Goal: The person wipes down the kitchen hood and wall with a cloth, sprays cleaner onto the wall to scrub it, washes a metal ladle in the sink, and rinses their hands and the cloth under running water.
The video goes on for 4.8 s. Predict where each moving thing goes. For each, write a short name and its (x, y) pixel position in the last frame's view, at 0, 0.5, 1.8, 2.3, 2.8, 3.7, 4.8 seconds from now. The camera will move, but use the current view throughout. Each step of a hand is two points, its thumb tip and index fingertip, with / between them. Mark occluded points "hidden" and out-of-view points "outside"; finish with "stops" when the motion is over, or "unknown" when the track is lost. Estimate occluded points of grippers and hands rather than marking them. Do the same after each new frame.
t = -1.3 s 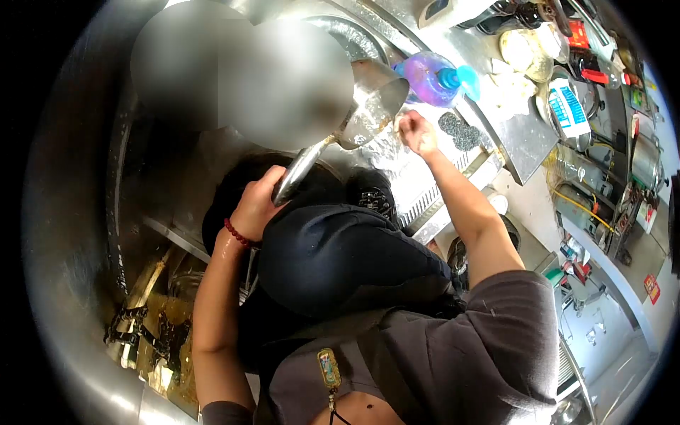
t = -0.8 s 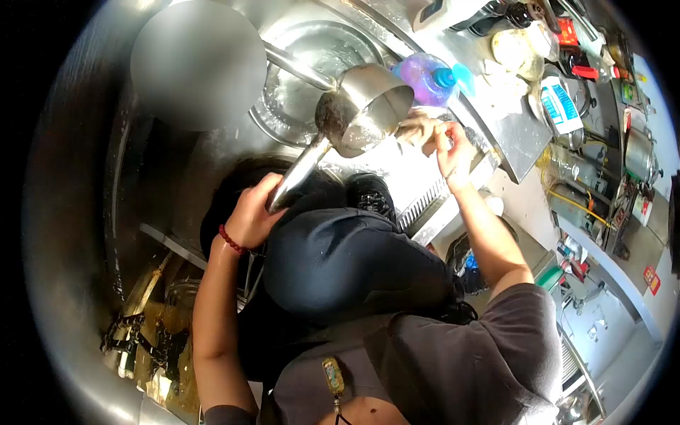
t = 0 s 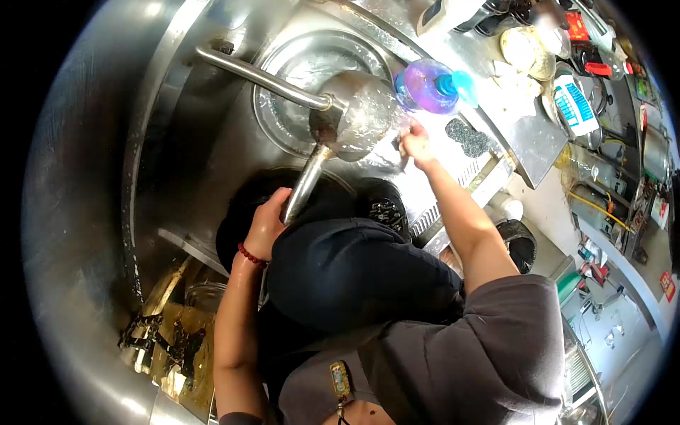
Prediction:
large metal ladle: (348, 119) (347, 121) (317, 105) (360, 129) (332, 88) (322, 83) (322, 83)
small brownish cloth: (405, 147) (396, 162) (396, 162) (391, 151) (396, 151) (410, 158) hidden
left hand: (307, 219)/(299, 197) (291, 224)/(288, 201) (276, 208)/(269, 186) (294, 226)/(291, 204) (298, 166)/(296, 150) (419, 169)/(418, 160) (418, 166)/(415, 164)
right hand: (397, 136)/(401, 125) (399, 151)/(394, 140) (394, 152)/(397, 136) (387, 135)/(391, 124) (401, 153)/(401, 138) (413, 157)/(405, 144) (420, 163)/(422, 158)

